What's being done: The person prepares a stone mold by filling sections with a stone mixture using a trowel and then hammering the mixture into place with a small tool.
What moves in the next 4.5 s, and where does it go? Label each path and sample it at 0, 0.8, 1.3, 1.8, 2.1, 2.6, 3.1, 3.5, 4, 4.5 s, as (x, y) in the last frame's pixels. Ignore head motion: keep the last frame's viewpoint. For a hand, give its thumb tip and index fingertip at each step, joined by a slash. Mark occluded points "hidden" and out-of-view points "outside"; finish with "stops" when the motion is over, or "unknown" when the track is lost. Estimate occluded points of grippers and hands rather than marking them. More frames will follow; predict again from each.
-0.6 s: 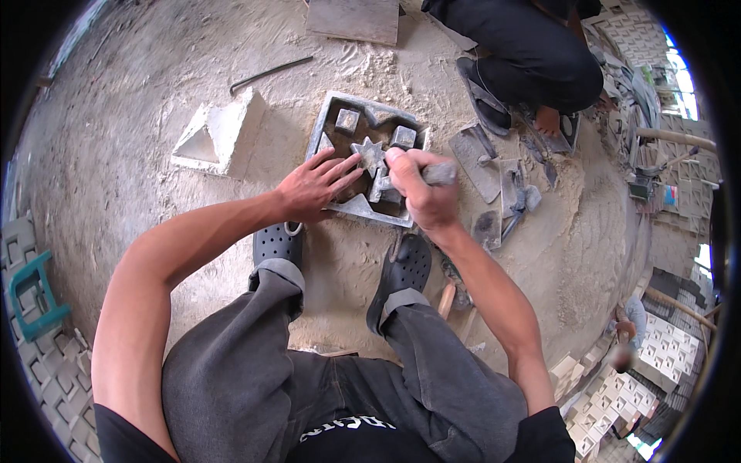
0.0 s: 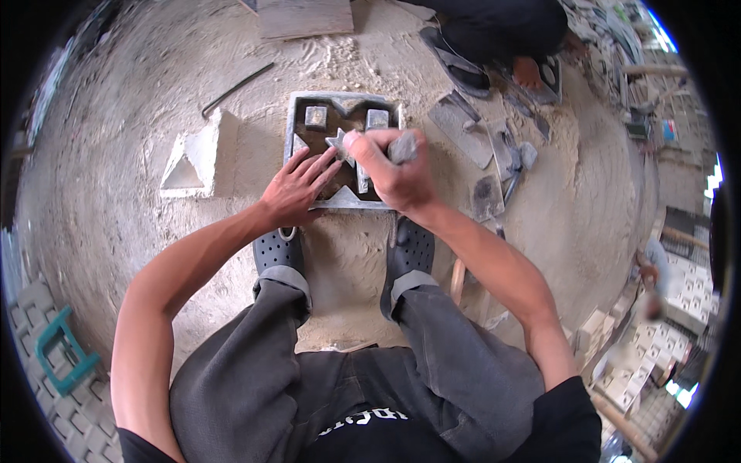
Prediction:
metal T-shaped tamping hammer: (387, 155) (465, 152) (402, 159) (393, 172) (385, 156) (394, 154) (405, 182) (434, 199) (423, 193) (417, 183)
left hand: (319, 212)/(338, 161) (325, 215)/(333, 156) (329, 224)/(289, 168) (337, 220)/(287, 171) (337, 217)/(287, 167) (333, 222)/(287, 173) stops
right hand: (352, 134)/(377, 171) (388, 120)/(399, 175) (373, 129)/(386, 164) (390, 126)/(407, 167) (357, 131)/(374, 165) (354, 137)/(380, 170) (371, 175)/(395, 193) (382, 187)/(401, 210) (387, 184)/(410, 206) (381, 176)/(404, 201)

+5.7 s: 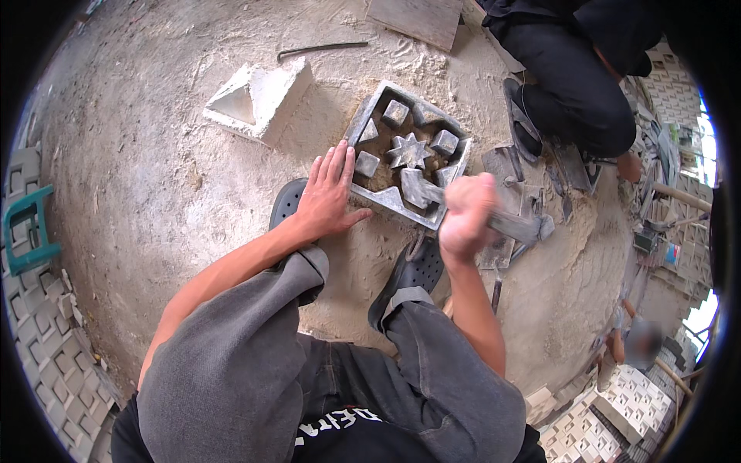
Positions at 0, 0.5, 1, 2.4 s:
metal T-shaped tamping hammer: (463, 208) (449, 201) (454, 195) (454, 189)
right hand: (477, 173)/(456, 206) (455, 170)/(439, 199) (467, 163)/(447, 196) (444, 156)/(437, 191)

